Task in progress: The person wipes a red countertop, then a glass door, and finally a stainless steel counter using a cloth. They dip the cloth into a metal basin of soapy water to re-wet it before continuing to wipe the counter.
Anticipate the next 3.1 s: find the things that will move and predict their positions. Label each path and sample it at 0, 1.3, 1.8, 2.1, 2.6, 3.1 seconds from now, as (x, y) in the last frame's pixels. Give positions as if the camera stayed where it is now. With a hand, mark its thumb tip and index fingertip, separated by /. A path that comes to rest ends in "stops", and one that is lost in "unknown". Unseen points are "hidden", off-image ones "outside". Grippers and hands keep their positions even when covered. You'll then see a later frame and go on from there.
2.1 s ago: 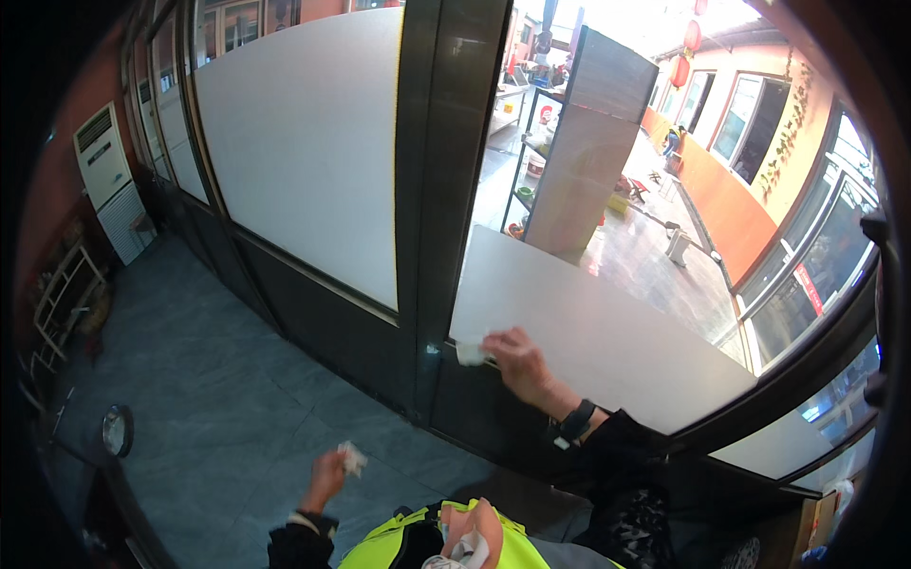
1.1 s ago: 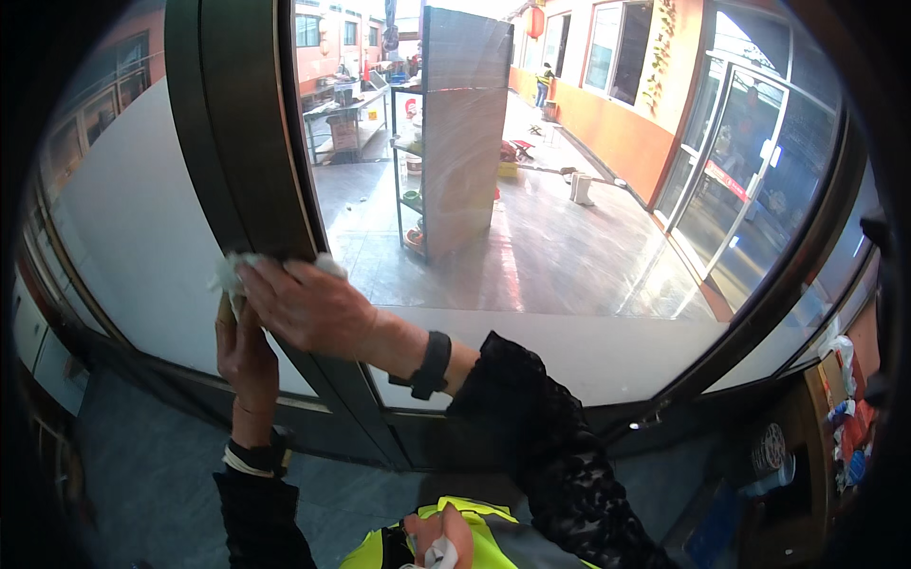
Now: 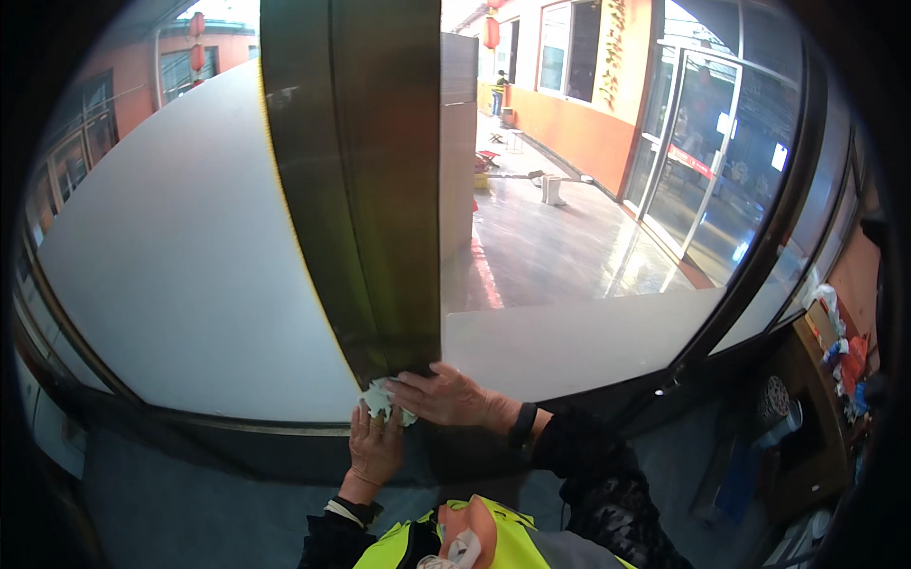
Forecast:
white cloth: (377, 400) hidden hidden hidden (316, 70) (348, 253)
white cloth: (408, 405) hidden hidden hidden (358, 100) (390, 265)

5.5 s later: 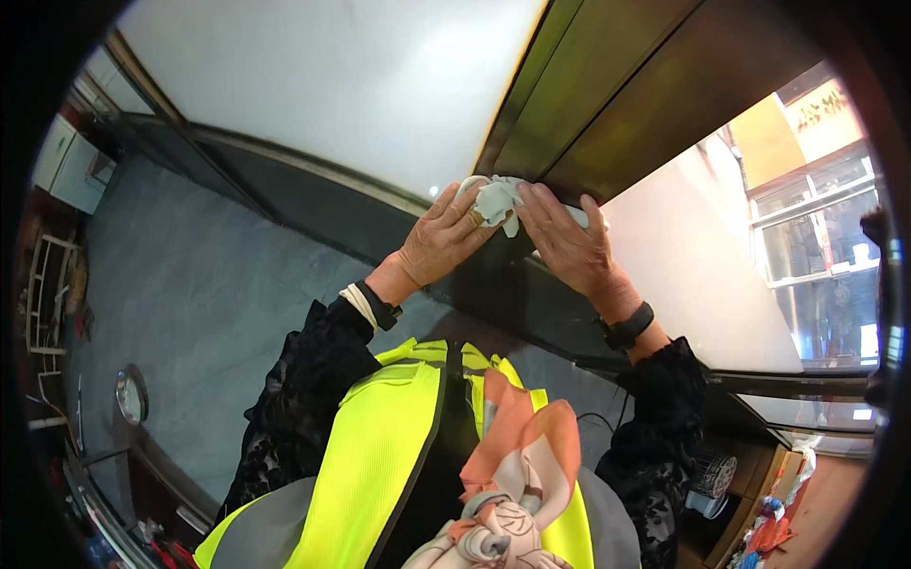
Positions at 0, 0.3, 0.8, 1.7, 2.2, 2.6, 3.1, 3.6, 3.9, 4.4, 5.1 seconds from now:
white cloth: (491, 202) (465, 225) (443, 253) (452, 210) (439, 193) (436, 194) (433, 201) (406, 183) (402, 172) (401, 164) (404, 164)
white cloth: (558, 211) (530, 225) (498, 246) (483, 208) (498, 215) (476, 202) (448, 183) (418, 154) (412, 143) (409, 139) (410, 134)
left hand: (483, 226)/(508, 213) (460, 251)/(479, 234) (442, 277)/(450, 256) (457, 206)/(459, 204) (443, 189)/(444, 192) (438, 187)/(441, 191) (433, 190)/(437, 194) (407, 173)/(411, 174) (401, 162)/(405, 164) (401, 153)/(405, 157) (401, 148)/(408, 154)
right hand: (545, 222)/(523, 195) (512, 241)/(491, 217) (478, 261)/(464, 241) (495, 226)/(486, 210) (515, 227)/(506, 216) (489, 218)/(479, 203) (453, 196)/(443, 182) (423, 176)/(413, 158) (416, 163)/(408, 147) (414, 160)/(407, 143) (411, 154)/(401, 128)

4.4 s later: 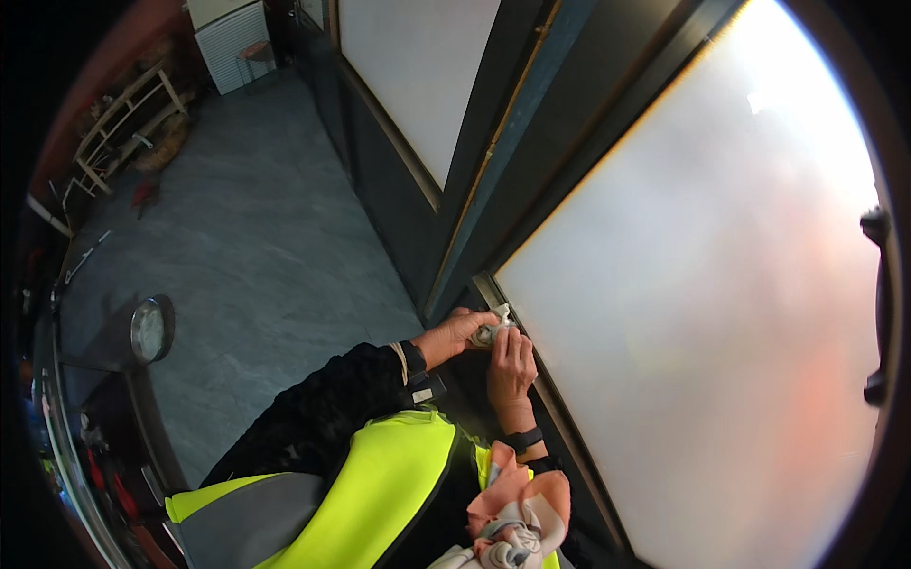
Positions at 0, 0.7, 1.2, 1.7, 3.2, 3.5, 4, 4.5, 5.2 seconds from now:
white cloth: (490, 329) (491, 331) (491, 339) (474, 339) (268, 360) (275, 338) (287, 348) (345, 329) hidden
white cloth: (508, 327) (511, 326) (504, 316) (477, 322) (375, 304) (381, 287) (376, 346) (391, 414) hidden
left hand: (495, 321)/(496, 322) (497, 317)/(500, 323) (498, 359)/(507, 335) (483, 336)/(488, 329) (261, 356)/(267, 352) (270, 334)/(276, 331) (278, 342)/(286, 338) (338, 326)/(360, 323) unknown
right hand: (502, 346)/(505, 332) (503, 343)/(507, 319) (493, 344)/(504, 319) (480, 349)/(474, 326) (379, 292)/(379, 287) (385, 277)/(385, 271) (373, 344)/(371, 333) (398, 441)/(395, 424) unknown

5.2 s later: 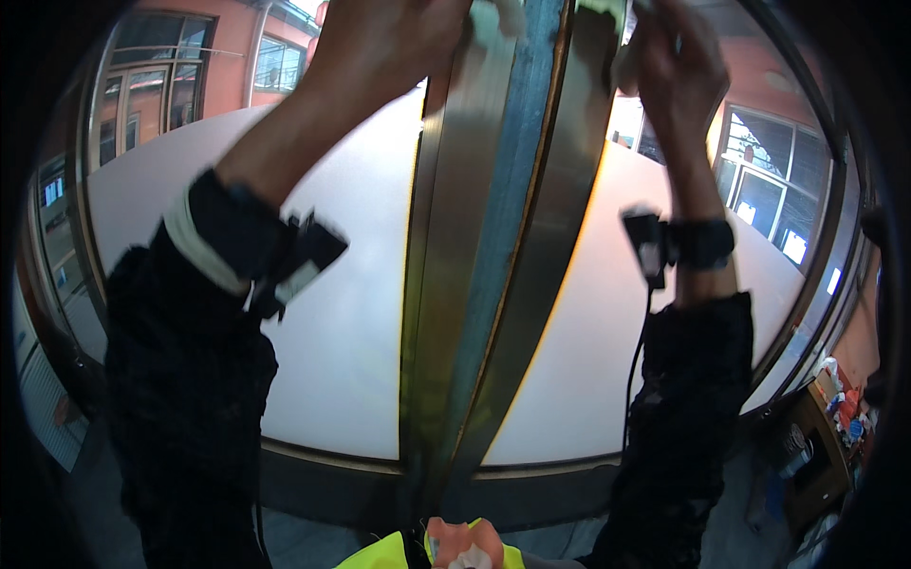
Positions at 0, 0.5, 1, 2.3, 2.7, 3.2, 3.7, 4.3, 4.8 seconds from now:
white cloth: (491, 20) (492, 155) (488, 271) (443, 491) (444, 488) (356, 516) (317, 475) (297, 465) (318, 472)
white cloth: (615, 28) (571, 138) (517, 256) (487, 490) (487, 489) (419, 519) (384, 468) (359, 464) (350, 461)

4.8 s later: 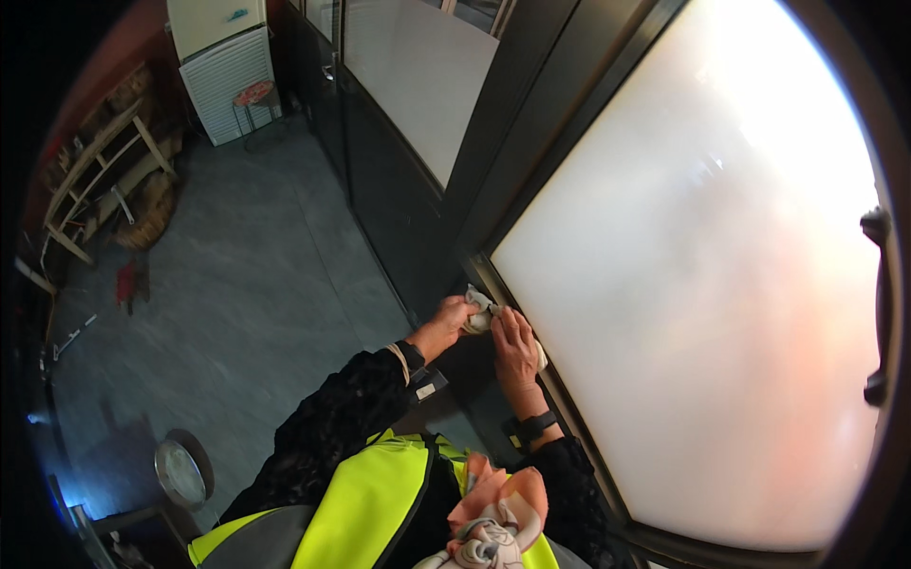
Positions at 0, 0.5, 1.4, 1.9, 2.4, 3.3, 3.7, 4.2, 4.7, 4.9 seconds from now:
white cloth: (477, 312) (461, 328) hidden outside outside (496, 276) (440, 294) (286, 309) (263, 323) (264, 326)
white cloth: (524, 339) (520, 345) (802, 61) hidden hidden (543, 316) (516, 327) (487, 256) (469, 220) (447, 191)
left hand: (477, 303)/(483, 302) (465, 321)/(472, 319) unknown

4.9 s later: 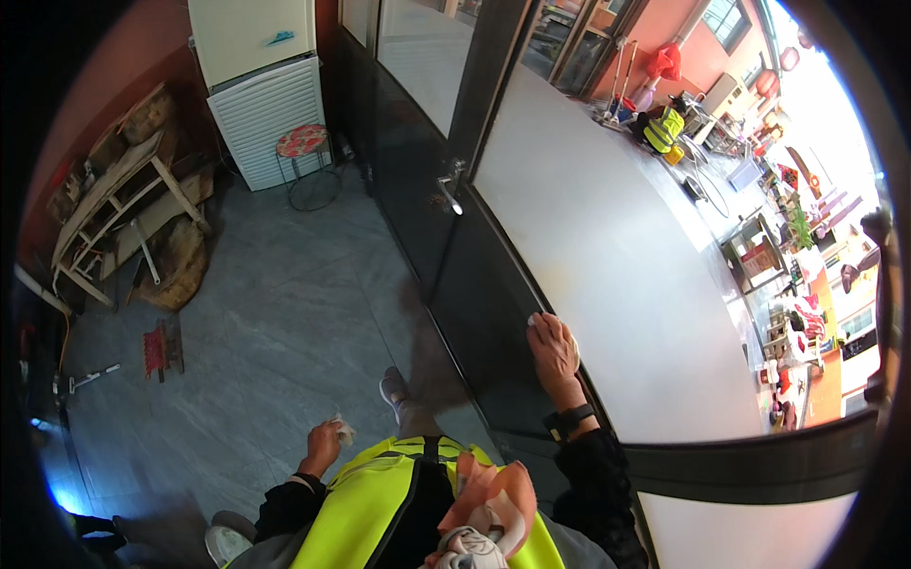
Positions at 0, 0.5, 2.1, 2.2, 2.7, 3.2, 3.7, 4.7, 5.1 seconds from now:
white cloth: (343, 431) (319, 431) (352, 493) (360, 505) (362, 513) (257, 558) (247, 558) stops
white cloth: (558, 337) (505, 259) hidden hidden (268, 381) (222, 536) (242, 549) stops
left hand: (336, 431)/(343, 426) (309, 411)/(319, 407) (302, 511)/(307, 513) (306, 521)/(314, 521) (295, 540)/(300, 534) outside outside (230, 564)/(231, 562) (219, 543)/(219, 540)
right hand: (534, 342)/(533, 329) (478, 237)/(474, 219) (327, 334)/(332, 333) (308, 342)/(313, 340) (216, 416)/(216, 416) (165, 557)/(163, 556) (174, 507)/(177, 507) (197, 552)/(201, 553) (223, 552)/(227, 554)

